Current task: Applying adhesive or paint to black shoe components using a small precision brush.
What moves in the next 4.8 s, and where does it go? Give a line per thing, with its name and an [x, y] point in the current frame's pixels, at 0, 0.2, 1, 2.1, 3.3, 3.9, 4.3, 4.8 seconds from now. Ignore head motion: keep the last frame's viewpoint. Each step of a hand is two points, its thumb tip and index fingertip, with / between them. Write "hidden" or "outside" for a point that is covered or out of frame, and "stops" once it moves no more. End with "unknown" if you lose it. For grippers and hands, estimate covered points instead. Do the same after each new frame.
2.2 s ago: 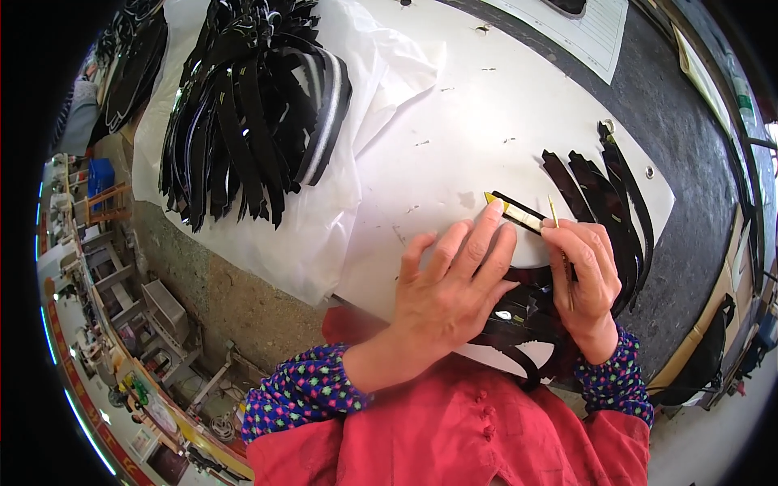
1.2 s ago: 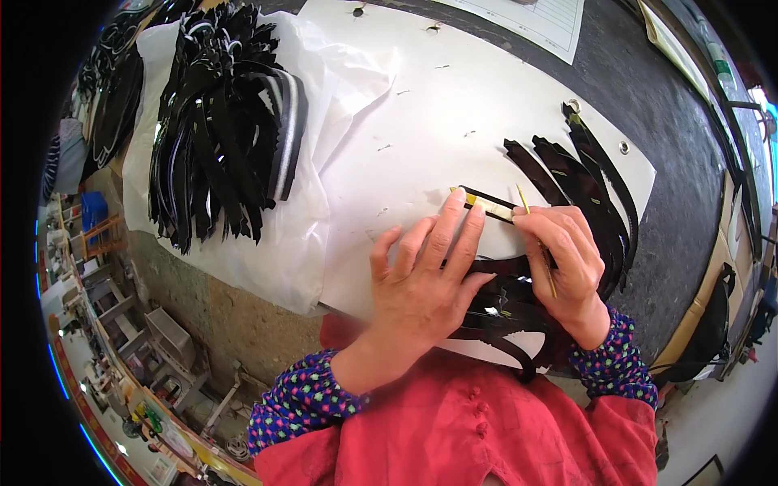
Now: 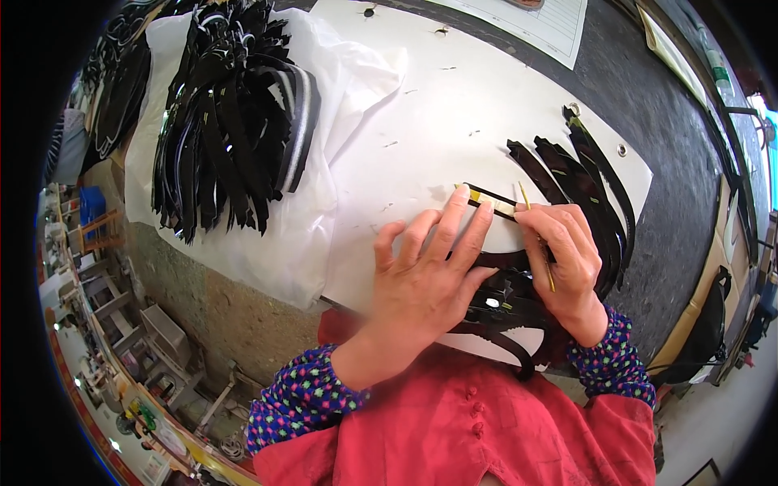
thin yellow marking brush: [539, 236] [542, 234] [530, 203] [541, 224] [561, 213] [557, 209] [569, 210] [530, 235]
yellow-tipped flat template: [495, 204] [497, 203] [483, 197] [496, 207] [521, 175] [521, 173] [531, 170] [477, 212]
glossy black strip: [509, 202] [509, 202] [481, 191] [509, 207] [541, 174] [542, 174] [541, 183] [541, 183]
glossy black strip: hidden hidden hidden hidden [528, 235] [543, 236] [517, 231] [483, 226]
left hand: [480, 266]/[486, 209] [481, 266]/[488, 209] [481, 266]/[486, 210] [477, 261]/[488, 210] [494, 205]/[486, 208] [528, 223]/[517, 230] [452, 195]/[459, 169] [446, 234]/[460, 205]
right hand: [528, 228]/[524, 211] [535, 230]/[529, 210] [497, 200]/[489, 194] [528, 217]/[528, 202] [549, 202]/[549, 186] [547, 204]/[548, 183] [559, 198]/[561, 185] [506, 227]/[504, 216]

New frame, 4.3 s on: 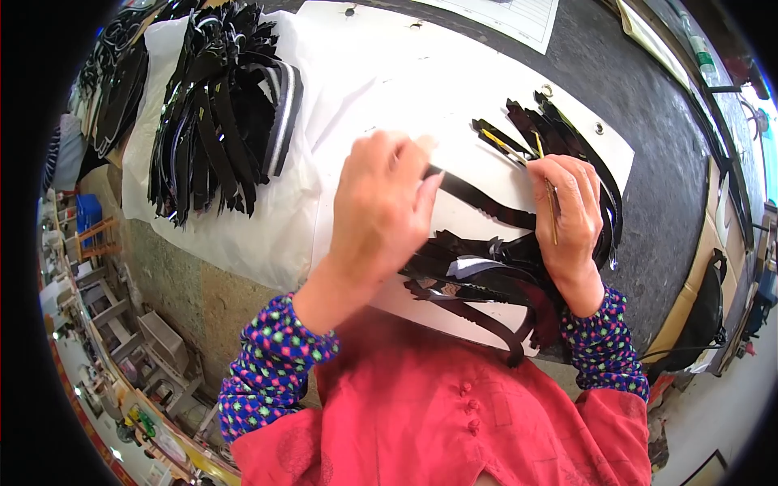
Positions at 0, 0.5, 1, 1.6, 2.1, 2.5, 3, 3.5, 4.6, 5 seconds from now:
thin yellow marking brush: [548, 188] [508, 211] [505, 212] [488, 211] [486, 214] [484, 215] [483, 215] [485, 214] [498, 220] [499, 200]
yellow-tipped flat template: [508, 151] [455, 191] [449, 205] [441, 200] [439, 200] [437, 200] [437, 199] stops
glossy black strip: [496, 209] [462, 206] [463, 198] [451, 195] [447, 193] [446, 193] [446, 193] [447, 193] [461, 195] [455, 193]
left hand: [431, 177]/[435, 150] [427, 216]/[438, 186] [400, 251]/[418, 209] [404, 251]/[418, 212] [401, 247]/[420, 206] [397, 250]/[418, 206] [396, 250]/[417, 205] [397, 249]/[418, 205] [396, 243]/[437, 203] [403, 244]/[432, 200]
right hand: [538, 178]/[537, 162] [485, 206]/[481, 194] [483, 206]/[479, 195] [477, 202]/[466, 191] [466, 208]/[465, 192] [465, 207]/[464, 192] [464, 207]/[463, 192] [465, 207]/[464, 191] [487, 218]/[479, 198] [466, 203]/[457, 194]

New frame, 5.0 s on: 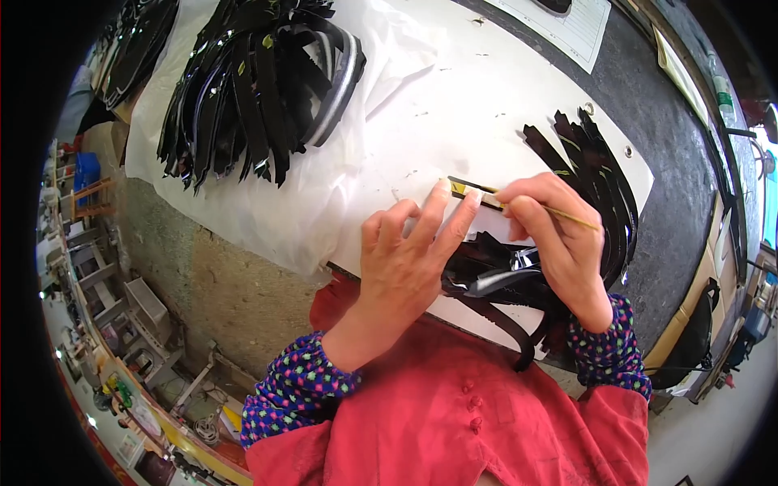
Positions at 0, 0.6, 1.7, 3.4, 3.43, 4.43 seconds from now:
thin yellow marking brush: [541, 205] [515, 198] [533, 221] [576, 236] [575, 238] [563, 222]
yellow-tipped flat template: [479, 196] [467, 192] [480, 195] [537, 190] [536, 189] [506, 194]
glossy black strip: [491, 192] [471, 183] [498, 193] [545, 155] stops
left hand: [430, 236]/[469, 196] [436, 239]/[467, 201] [422, 222]/[467, 191] [458, 175]/[479, 156] [457, 175]/[479, 154] [454, 234]/[476, 194]
right hand: [510, 203]/[501, 193] [482, 197]/[477, 192] [523, 221]/[519, 200] [566, 222]/[568, 215] [562, 223]/[564, 217] [545, 212]/[545, 201]

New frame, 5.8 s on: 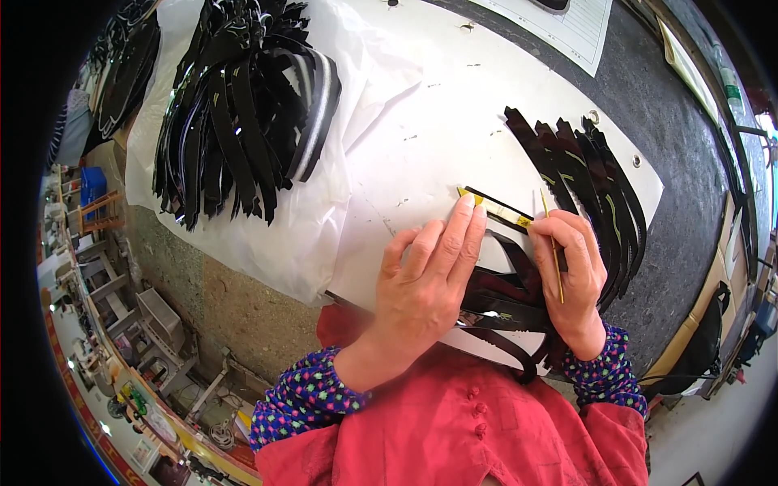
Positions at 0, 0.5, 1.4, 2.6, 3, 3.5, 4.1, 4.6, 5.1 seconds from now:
thin yellow marking brush: hidden [553, 248] [550, 251] [537, 206] [536, 206] [549, 235] [531, 240] [581, 189] [576, 239]
yellow-tipped flat template: [498, 211] [498, 210] [498, 212] [483, 198] [482, 198] [494, 206] [488, 206] [551, 152] [535, 201]
glossy black strip: [517, 213] [517, 212] [521, 213] [483, 194] [483, 193] [504, 209] [506, 206] [589, 144] [576, 163]
left hand: [452, 258]/[470, 213] [438, 258]/[470, 214] [429, 255]/[480, 213] [435, 251]/[484, 207] [433, 251]/[484, 207] [428, 247]/[485, 206] [455, 264]/[481, 239] [496, 226]/[498, 217] [470, 227]/[484, 220]

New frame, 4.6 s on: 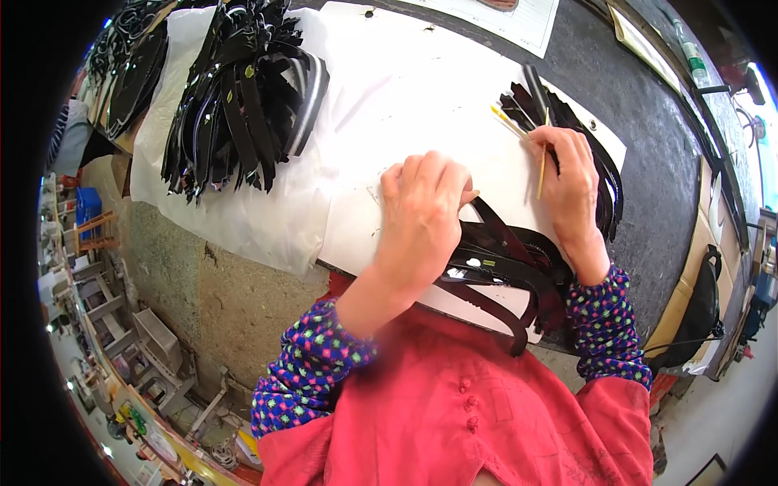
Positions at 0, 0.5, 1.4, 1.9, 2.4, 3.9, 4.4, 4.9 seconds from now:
thin yellow marking brush: [543, 154] [542, 194] [496, 232] [492, 230] [491, 229] [491, 238] [518, 188] [504, 185]
yellow-tipped flat template: [512, 125] [499, 164] [466, 199] [467, 198] [466, 196] [468, 200] [474, 204] [465, 192]
glossy black strip: [542, 112] [531, 127] hidden hidden hidden hidden hidden hidden
glossy black strip: [503, 232] [502, 233] [480, 206] [478, 204] [479, 202] [481, 206] [485, 216] [475, 204]
left hand: [468, 192]/[468, 181] [445, 195]/[456, 186] [433, 234]/[452, 198] [433, 231]/[450, 195] [433, 230]/[449, 193] [425, 230]/[458, 204] [423, 227]/[461, 200] [434, 226]/[460, 202]
right hand: [537, 150]/[537, 137] [524, 186]/[527, 171] [489, 225]/[487, 208] [485, 223]/[485, 205] [487, 222]/[485, 203] [492, 231]/[487, 212] [489, 182]/[477, 183] [476, 174]/[466, 184]

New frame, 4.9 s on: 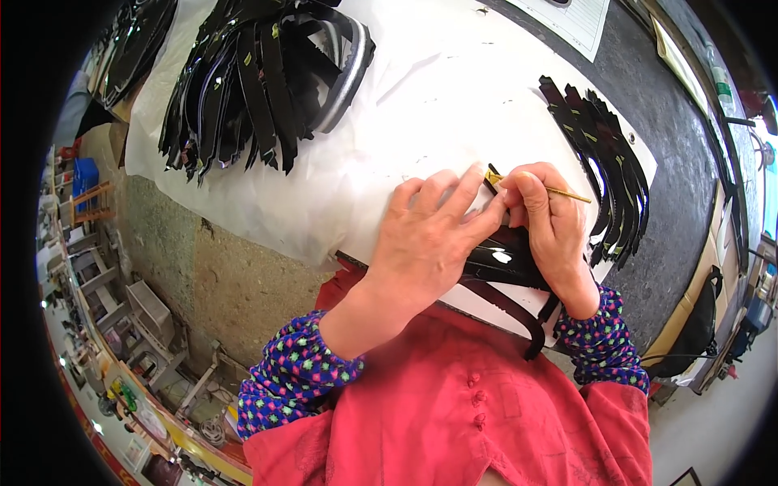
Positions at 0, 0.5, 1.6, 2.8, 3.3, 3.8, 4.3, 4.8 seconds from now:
thin yellow marking brush: [545, 188] [557, 191] [597, 197] [607, 279] [622, 297] [629, 292] [626, 283] [622, 280]
yellow-tipped flat template: [501, 190] [510, 203] [564, 158] [604, 247] [628, 268] [637, 258] [629, 249] [623, 247]
glossy black strip: [507, 202] [520, 210] [572, 136] hidden hidden hidden hidden hidden
bunch of glossy black strips: [609, 158] [609, 158] [609, 158] [609, 158] [612, 190] [612, 174] [607, 167] [604, 168]
left hand: [465, 222]/[495, 200] [456, 224]/[501, 197] [487, 234]/[488, 230] [562, 208]/[572, 207] [606, 157]/[606, 138] [611, 187]/[636, 170] [598, 154]/[616, 115] [584, 151]/[607, 104]
right hand: [518, 173]/[503, 181] [522, 184]/[519, 183] [575, 181]/[586, 175] [595, 259]/[602, 255] [616, 273]/[626, 274] [625, 271]/[634, 270] [620, 263]/[629, 263] [614, 262]/[622, 262]

